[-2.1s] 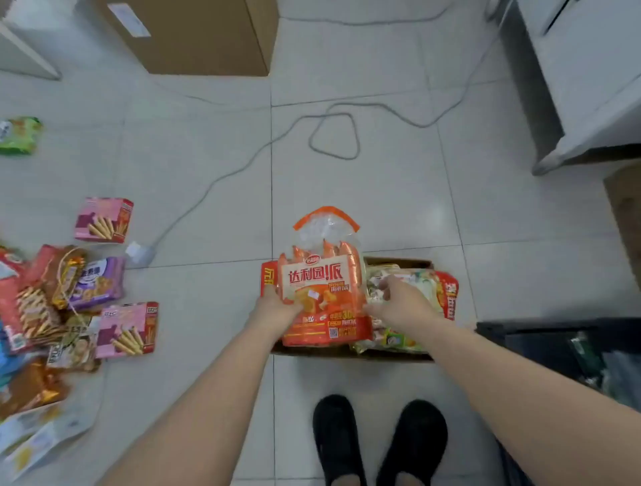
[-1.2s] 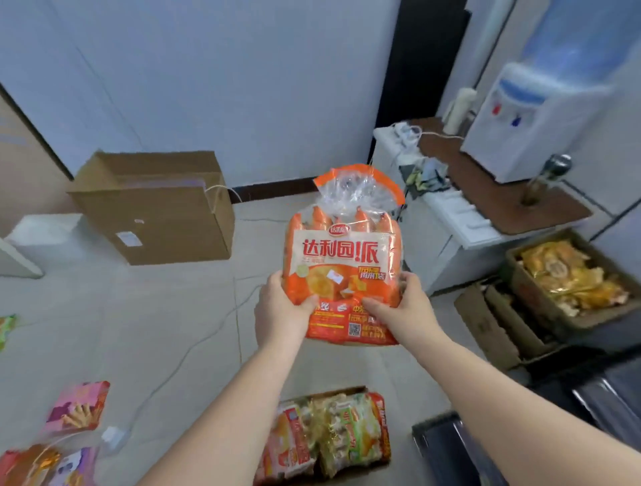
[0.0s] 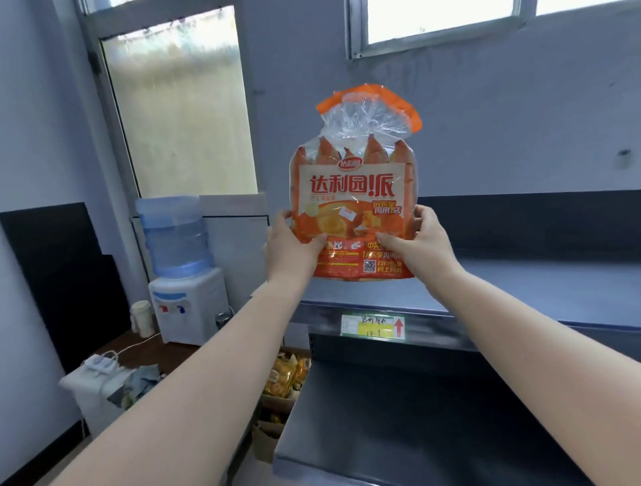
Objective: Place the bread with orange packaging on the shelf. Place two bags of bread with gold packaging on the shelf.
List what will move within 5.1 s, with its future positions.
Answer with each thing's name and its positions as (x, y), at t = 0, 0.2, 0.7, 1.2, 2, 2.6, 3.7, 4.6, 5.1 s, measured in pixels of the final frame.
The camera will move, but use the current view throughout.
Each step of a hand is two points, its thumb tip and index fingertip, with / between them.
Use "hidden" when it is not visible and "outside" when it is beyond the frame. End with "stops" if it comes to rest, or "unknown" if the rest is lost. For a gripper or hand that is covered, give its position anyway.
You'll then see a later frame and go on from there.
orange bread bag: (354, 200) (367, 198) (366, 203) (371, 202) hidden hidden hidden hidden (343, 157)
gold-topped bread bag with pink label: outside outside outside outside outside outside outside outside (24, 334)
gold-topped bread bag with green label: outside outside outside outside outside outside outside (15, 437) (150, 321)
left hand: (326, 227)/(294, 210) (341, 223)/(316, 209) (357, 228)/(343, 218) (359, 226)/(343, 215) (147, 429)/(130, 407) outside outside outside outside
right hand: (373, 228)/(401, 206) (383, 226)/(408, 209) (392, 227)/(410, 214) (397, 211)/(432, 193) (176, 399)/(175, 376) outside outside (23, 398)/(59, 384) (149, 280)/(181, 278)

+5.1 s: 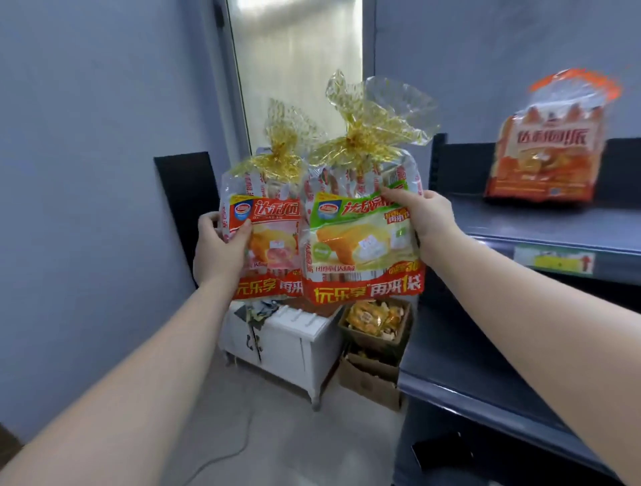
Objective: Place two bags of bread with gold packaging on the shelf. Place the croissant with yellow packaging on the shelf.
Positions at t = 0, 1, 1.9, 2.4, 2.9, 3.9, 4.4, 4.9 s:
gold-topped bread bag with pink label: (268, 230) (487, 148) (536, 163) hidden hidden hidden hidden hidden
gold-topped bread bag with green label: (363, 228) (628, 128) outside (547, 182) (552, 170) hidden hidden hidden
left hand: (248, 216)/(226, 215) (465, 132)/(446, 137) (538, 142)/(510, 151) (501, 126)/(502, 155) (461, 161)/(456, 173) outside outside outside
right hand: (378, 191)/(389, 195) outside outside (580, 137)/(579, 155) (582, 127)/(602, 125) outside outside outside

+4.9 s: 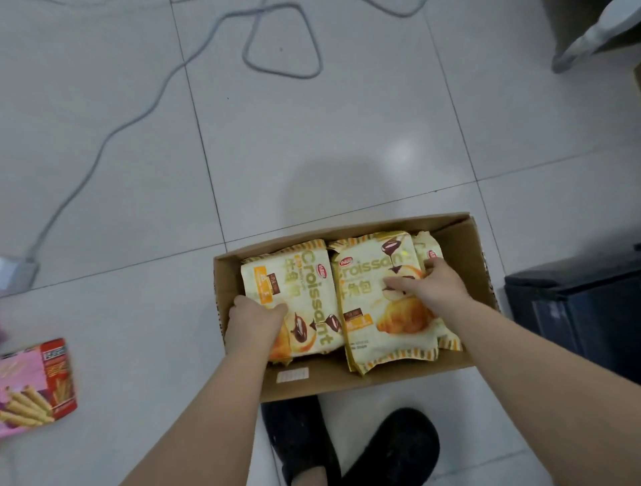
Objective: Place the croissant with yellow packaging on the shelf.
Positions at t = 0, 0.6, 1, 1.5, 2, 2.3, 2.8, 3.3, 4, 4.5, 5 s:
yellow croissant pack: (293, 300) (307, 299) (277, 229) hidden hidden hidden hidden hidden hidden hidden hidden
yellow croissant pack: (386, 301) (402, 301) (454, 255) hidden hidden hidden hidden hidden hidden hidden hidden
left hand: (283, 303)/(251, 303) (302, 290)/(268, 278) (250, 195)/(189, 169) unknown
right hand: (382, 279)/(416, 263) (390, 282)/(411, 271) (453, 211)/(474, 206) unknown

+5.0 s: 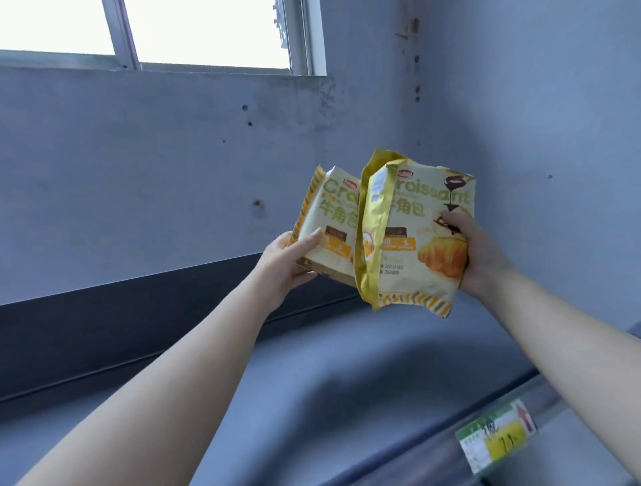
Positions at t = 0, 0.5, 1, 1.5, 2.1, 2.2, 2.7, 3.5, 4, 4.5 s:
yellow croissant pack: (334, 225) (338, 268) (342, 277) (408, 279) (408, 279) (408, 279) (408, 279) (408, 279) (408, 279) hidden
yellow croissant pack: (416, 233) (396, 252) (407, 248) (405, 216) (405, 213) (409, 199) (426, 238) (400, 283) (400, 287) hidden
left hand: (323, 232)/(321, 233) (341, 287)/(324, 267) (341, 289)/(316, 274) (344, 171)/(348, 203) (369, 211)/(331, 194) (374, 203)/(331, 193) (382, 223)/(338, 149) (357, 268)/(325, 251) (292, 279)/(276, 245) unknown
right hand: (434, 215)/(416, 214) (400, 235)/(389, 225) (400, 234)/(389, 223) (396, 237)/(403, 198) (433, 212)/(426, 237) (428, 214)/(400, 238) (411, 234)/(389, 200) (400, 293)/(410, 228) (349, 268)/(340, 229) unknown

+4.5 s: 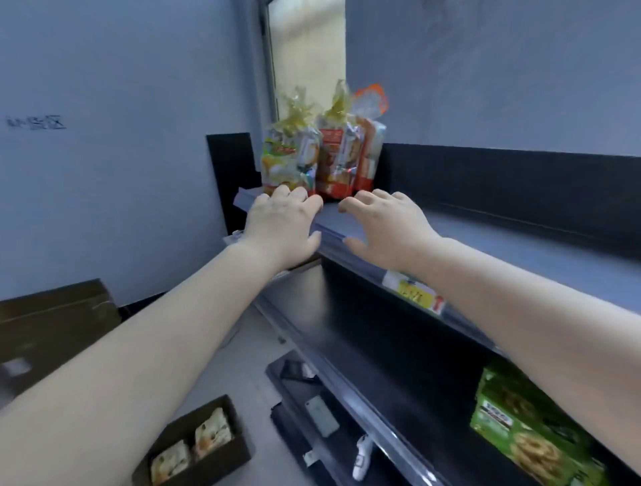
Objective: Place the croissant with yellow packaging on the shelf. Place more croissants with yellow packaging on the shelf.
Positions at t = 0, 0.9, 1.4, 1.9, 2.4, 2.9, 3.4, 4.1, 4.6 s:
yellow croissant pack: (170, 463) (170, 463) (170, 463) (164, 474) (167, 471) (158, 449) (117, 299) (160, 169) (269, 128)
yellow croissant pack: (212, 433) (212, 433) (212, 433) (207, 440) (202, 444) (198, 424) (160, 291) (174, 170) (252, 127)
left hand: (324, 226)/(318, 202) (105, 384)/(102, 378) (130, 438)/(123, 438) (162, 475)/(149, 483) (153, 471)/(152, 472) (140, 450)/(141, 450) (97, 300)/(97, 304) (138, 158)/(136, 165) (247, 112)/(246, 122)
right hand: (341, 234)/(340, 203) (172, 355)/(177, 348) (174, 401)/(184, 395) (204, 439)/(214, 438) (195, 444)/(208, 438) (192, 422)/(199, 427) (154, 291)/(164, 289) (184, 171)/(210, 147) (294, 128)/(317, 60)

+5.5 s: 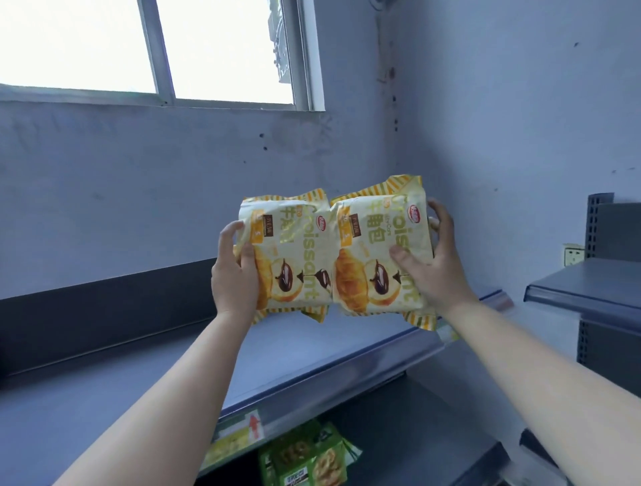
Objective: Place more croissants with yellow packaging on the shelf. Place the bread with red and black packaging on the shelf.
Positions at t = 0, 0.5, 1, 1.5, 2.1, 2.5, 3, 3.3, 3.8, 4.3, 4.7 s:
yellow croissant pack: (287, 255) (301, 250) (290, 233) (317, 211) (379, 220) (384, 281) (392, 278) (392, 278) hidden hidden hidden
yellow croissant pack: (383, 253) (409, 229) (425, 238) (438, 263) (438, 263) (438, 263) (438, 263) (438, 263) hidden hidden hidden
left hand: (244, 240)/(244, 223) (277, 233)/(277, 219) (275, 218)/(275, 207) (310, 207)/(309, 194) (401, 220)/(346, 196) (400, 277)/(369, 257) (377, 272)/(348, 245) (259, 357)/(228, 332) unknown
right hand: (386, 246)/(423, 197) (405, 224)/(426, 185) (408, 235)/(391, 193) (396, 236)/(385, 204) (434, 216)/(429, 196) (428, 261)/(420, 227) (404, 257)/(399, 243) (291, 348)/(270, 319) unknown

